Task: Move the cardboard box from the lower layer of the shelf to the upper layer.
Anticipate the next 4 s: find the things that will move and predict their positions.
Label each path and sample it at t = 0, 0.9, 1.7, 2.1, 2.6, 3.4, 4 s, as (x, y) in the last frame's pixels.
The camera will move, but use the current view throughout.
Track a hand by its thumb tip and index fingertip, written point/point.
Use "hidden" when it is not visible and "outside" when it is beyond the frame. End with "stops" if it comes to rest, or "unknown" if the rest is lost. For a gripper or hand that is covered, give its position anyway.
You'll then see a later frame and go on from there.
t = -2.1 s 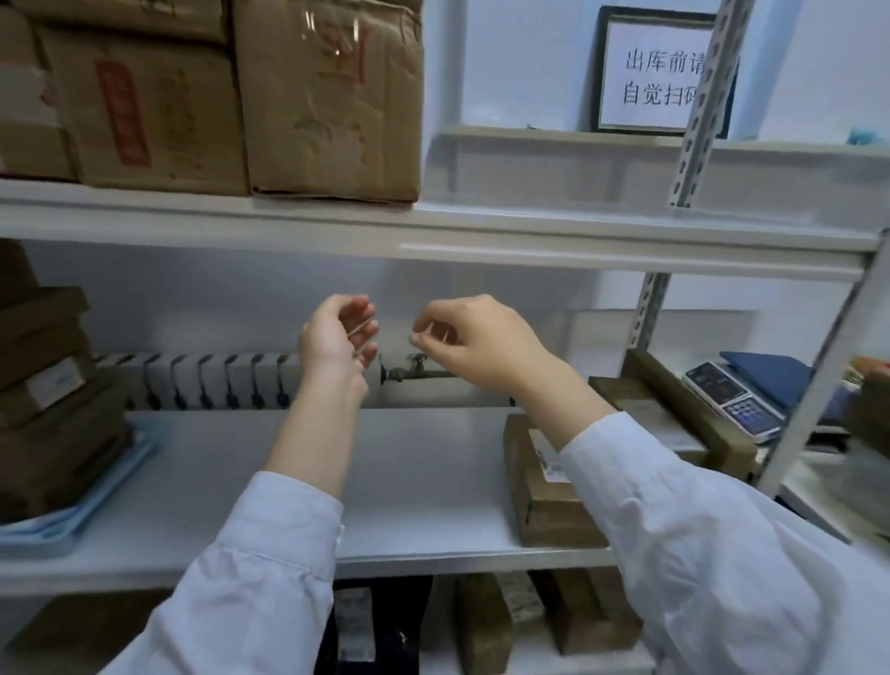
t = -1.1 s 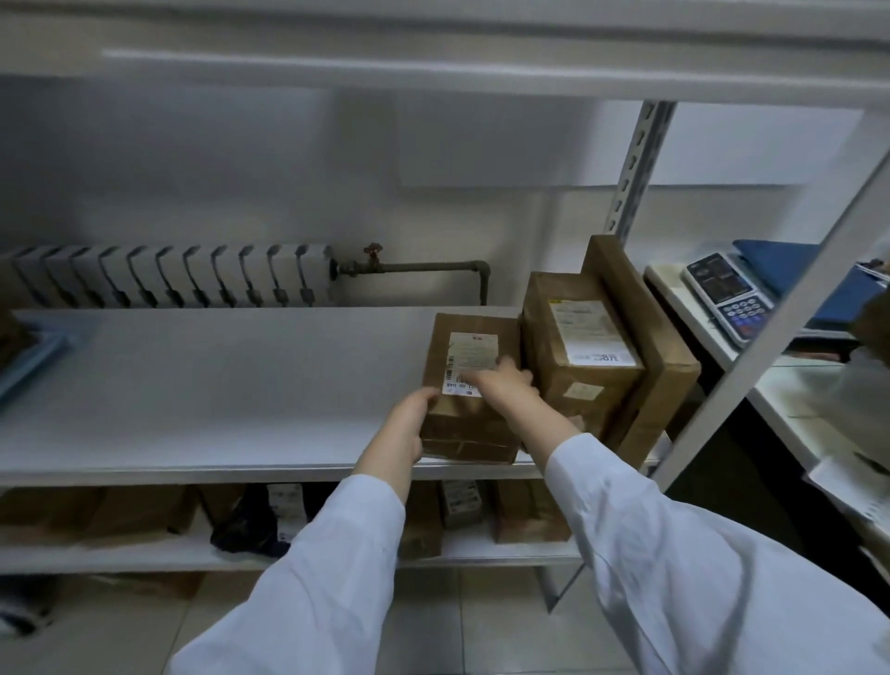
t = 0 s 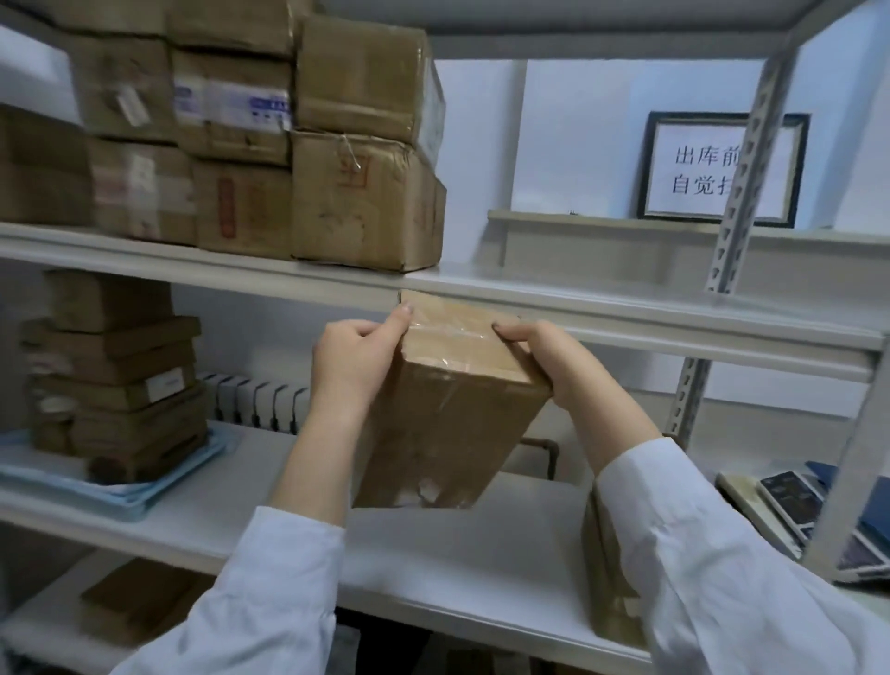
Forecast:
taped brown cardboard box: (448, 404) (570, 77) outside outside outside outside outside
left hand: (410, 301)/(374, 357) (514, 60)/(459, 24) outside outside outside (372, 134)/(385, 132) (498, 368)/(510, 367)
right hand: (490, 328)/(489, 340) (626, 42)/(622, 40) outside outside outside (443, 152)/(431, 160) (550, 382)/(542, 378)

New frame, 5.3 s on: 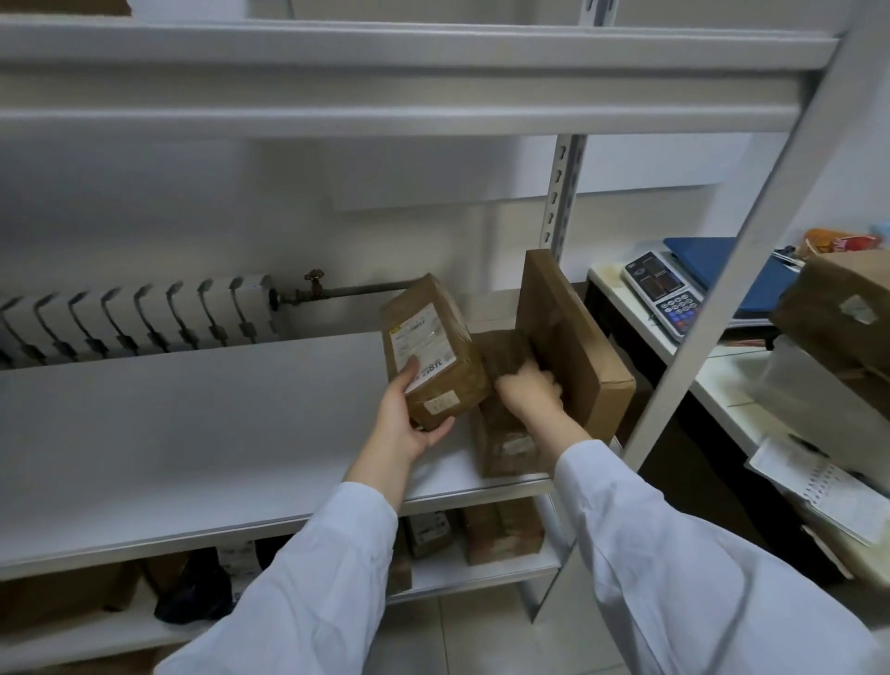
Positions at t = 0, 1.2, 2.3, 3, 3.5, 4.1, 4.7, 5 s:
small box with white label and yellowish sticker: (432, 352) (275, 391) hidden hidden hidden hidden hidden hidden
small box with white ring logo: (506, 411) (394, 325) hidden hidden outside outside outside outside
left hand: (426, 360)/(436, 375) (293, 405)/(261, 387) outside unknown
right hand: (503, 377)/(523, 366) (420, 308)/(421, 314) unknown

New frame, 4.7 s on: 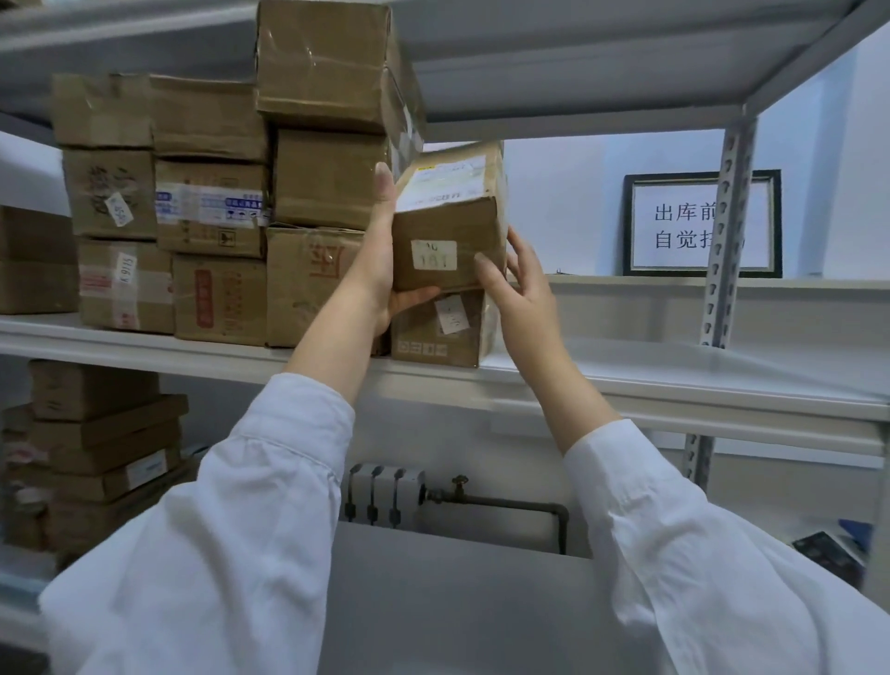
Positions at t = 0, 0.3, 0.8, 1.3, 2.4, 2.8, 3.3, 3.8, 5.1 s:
flat cardboard box: (712, 626) (712, 626) (712, 626) (712, 626) (712, 626) (724, 643) (702, 635) (545, 561) (320, 262)
left hand: (382, 165)/(433, 201) (413, 216)/(416, 237) (388, 246)/(395, 281) (398, 268)/(377, 241) (551, 414)/(568, 417) (604, 499)/(617, 500) (650, 583)/(660, 586) (560, 570)/(554, 516) (406, 293)/(359, 279)
right hand: (479, 256)/(498, 225) (480, 238)/(480, 236) (468, 234)/(469, 240) (460, 241)/(467, 236) (614, 460)/(611, 466) (690, 578)/(728, 556) (722, 600)/(721, 561) (606, 483)/(608, 507) (377, 404)/(464, 312)

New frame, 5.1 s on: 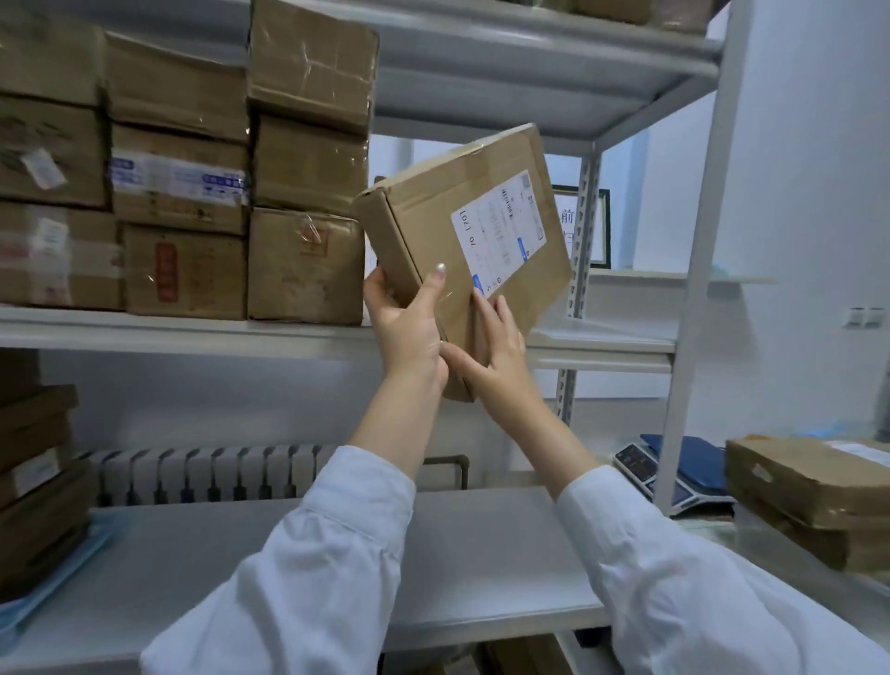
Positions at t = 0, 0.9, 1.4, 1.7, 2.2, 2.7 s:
flat cardboard box: (470, 250) (511, 249) (474, 250) (467, 251) stops
left hand: (446, 270)/(411, 259) (473, 292)/(459, 261) (431, 316)/(413, 287) (434, 320)/(416, 294) (423, 326)/(408, 303) (358, 304)/(365, 292)
right hand: (437, 344)/(471, 285) (496, 280)/(471, 284) (470, 278)/(450, 280) (467, 279)/(453, 280) (466, 278)/(453, 279) (455, 267)/(482, 264)

